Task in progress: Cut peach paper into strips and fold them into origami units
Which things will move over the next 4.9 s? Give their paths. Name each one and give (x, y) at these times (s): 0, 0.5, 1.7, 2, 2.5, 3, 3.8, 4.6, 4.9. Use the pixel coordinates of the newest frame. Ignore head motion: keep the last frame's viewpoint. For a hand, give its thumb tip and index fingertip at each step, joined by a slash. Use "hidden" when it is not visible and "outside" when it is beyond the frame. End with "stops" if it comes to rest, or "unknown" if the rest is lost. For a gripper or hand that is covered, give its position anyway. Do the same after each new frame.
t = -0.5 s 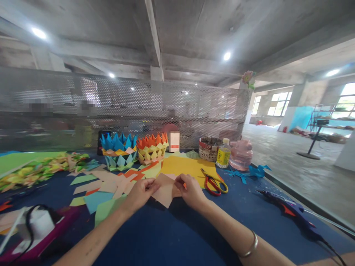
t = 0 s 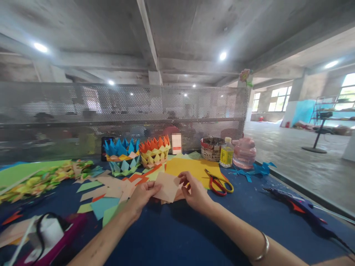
left hand: (165, 185)/(164, 189) (165, 184)/(166, 187) (167, 185)/(166, 190) (167, 185)/(167, 188) (167, 184)/(171, 183) (170, 189)/(172, 181) (170, 186)/(173, 185) (170, 187)/(173, 185) (173, 192)/(173, 185)
right hand: (185, 188)/(179, 178) (179, 189)/(175, 187) (181, 190)/(176, 186) (177, 188)/(176, 187) (178, 182)/(181, 186) (177, 182)/(180, 184) (176, 183)/(181, 191) stops

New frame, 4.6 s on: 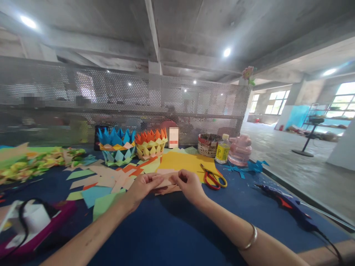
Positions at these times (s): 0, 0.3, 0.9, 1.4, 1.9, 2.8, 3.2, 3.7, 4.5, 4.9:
left hand: (166, 179)/(169, 177) (168, 183)/(168, 177) (168, 185)/(167, 177) (167, 185)/(165, 178) (163, 181)/(159, 174) (164, 183)/(162, 176) (162, 182)/(159, 176) (162, 183)/(158, 177) (167, 186)/(165, 178) (160, 182)/(158, 176)
right hand: (173, 175)/(177, 183) (172, 177)/(177, 185) (170, 179)/(176, 185) (168, 185)/(174, 187) (173, 179)/(180, 181) (172, 180)/(179, 180) (173, 179)/(176, 174) (174, 179)/(176, 173) (168, 187)/(169, 176) (173, 181)/(174, 172)

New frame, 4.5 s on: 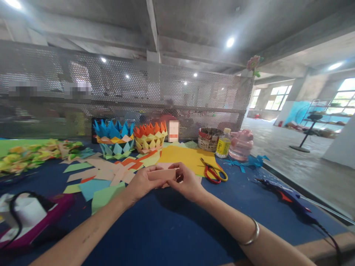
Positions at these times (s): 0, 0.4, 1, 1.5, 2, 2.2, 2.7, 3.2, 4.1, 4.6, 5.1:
peach paper square: (163, 175) (167, 170) (164, 174) (159, 169) (166, 175) (168, 173) (170, 171) (170, 172) (169, 172) (165, 178) (166, 179)
left hand: (168, 180)/(166, 172) (161, 176)/(158, 170) (166, 179)/(165, 171) (158, 175)/(157, 167) (167, 180)/(165, 172) (165, 179)/(164, 171) (159, 169)/(158, 167) (160, 170)/(160, 168) (160, 169)/(162, 170) (165, 180)/(165, 176) (163, 170)/(163, 174)
right hand: (169, 181)/(170, 170) (174, 175)/(175, 166) (171, 179)/(171, 169) (177, 171)/(177, 163) (168, 182)/(172, 167) (171, 180)/(173, 165) (174, 177)/(175, 164) (174, 178)/(175, 165) (174, 178)/(175, 165) (174, 184)/(169, 170) (175, 182)/(170, 169)

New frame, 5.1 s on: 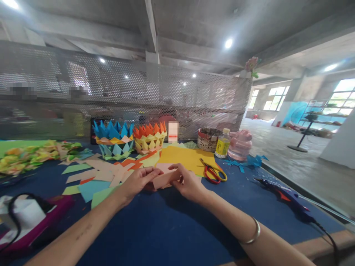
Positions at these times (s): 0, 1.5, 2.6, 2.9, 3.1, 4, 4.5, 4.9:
peach paper square: (166, 179) (161, 185) (161, 173) (163, 172) (164, 170) stops
left hand: (163, 171)/(163, 174) (165, 192)/(171, 176) (164, 182)/(167, 172) (164, 184)/(168, 173) (165, 181)/(168, 173) (167, 180)/(167, 174) (167, 179)/(168, 174) (167, 178)/(164, 181)
right hand: (175, 182)/(170, 169) (173, 185)/(164, 165) (169, 180)/(170, 180) (173, 176)/(173, 178) (173, 176)/(172, 179) (169, 176)/(174, 165) (169, 176)/(170, 180) (169, 175)/(171, 180)

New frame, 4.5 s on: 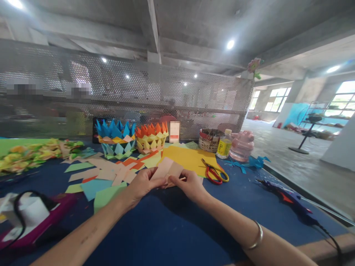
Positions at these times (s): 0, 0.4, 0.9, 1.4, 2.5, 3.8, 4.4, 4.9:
left hand: (169, 179)/(170, 174) (169, 178)/(166, 181) (168, 178)/(166, 180) (169, 179)/(167, 182) (167, 176)/(163, 178) (169, 178)/(165, 182) (167, 178)/(162, 180) (168, 177)/(161, 182)
right hand: (171, 176)/(172, 180) (172, 175)/(173, 181) (171, 176)/(172, 181) (169, 178)/(171, 184) (172, 174)/(174, 180) (169, 177)/(168, 176) (173, 173)/(178, 179) (174, 171)/(179, 178)

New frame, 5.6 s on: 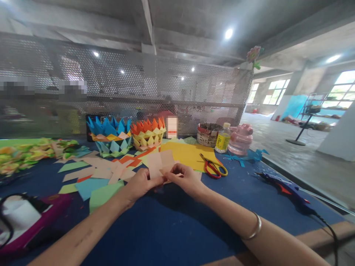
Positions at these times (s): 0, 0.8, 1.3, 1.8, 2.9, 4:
peach paper square: (160, 164) (168, 163) (165, 164) stops
left hand: (168, 178)/(166, 182) (159, 174)/(167, 157) (163, 176)/(168, 174) (166, 177)/(167, 175) (165, 177)/(165, 176) (166, 176)/(163, 176)
right hand: (167, 174)/(170, 177) (172, 170)/(176, 172) (170, 173)/(173, 175) (166, 177)/(169, 181) (164, 178)/(168, 184) (164, 178)/(167, 184)

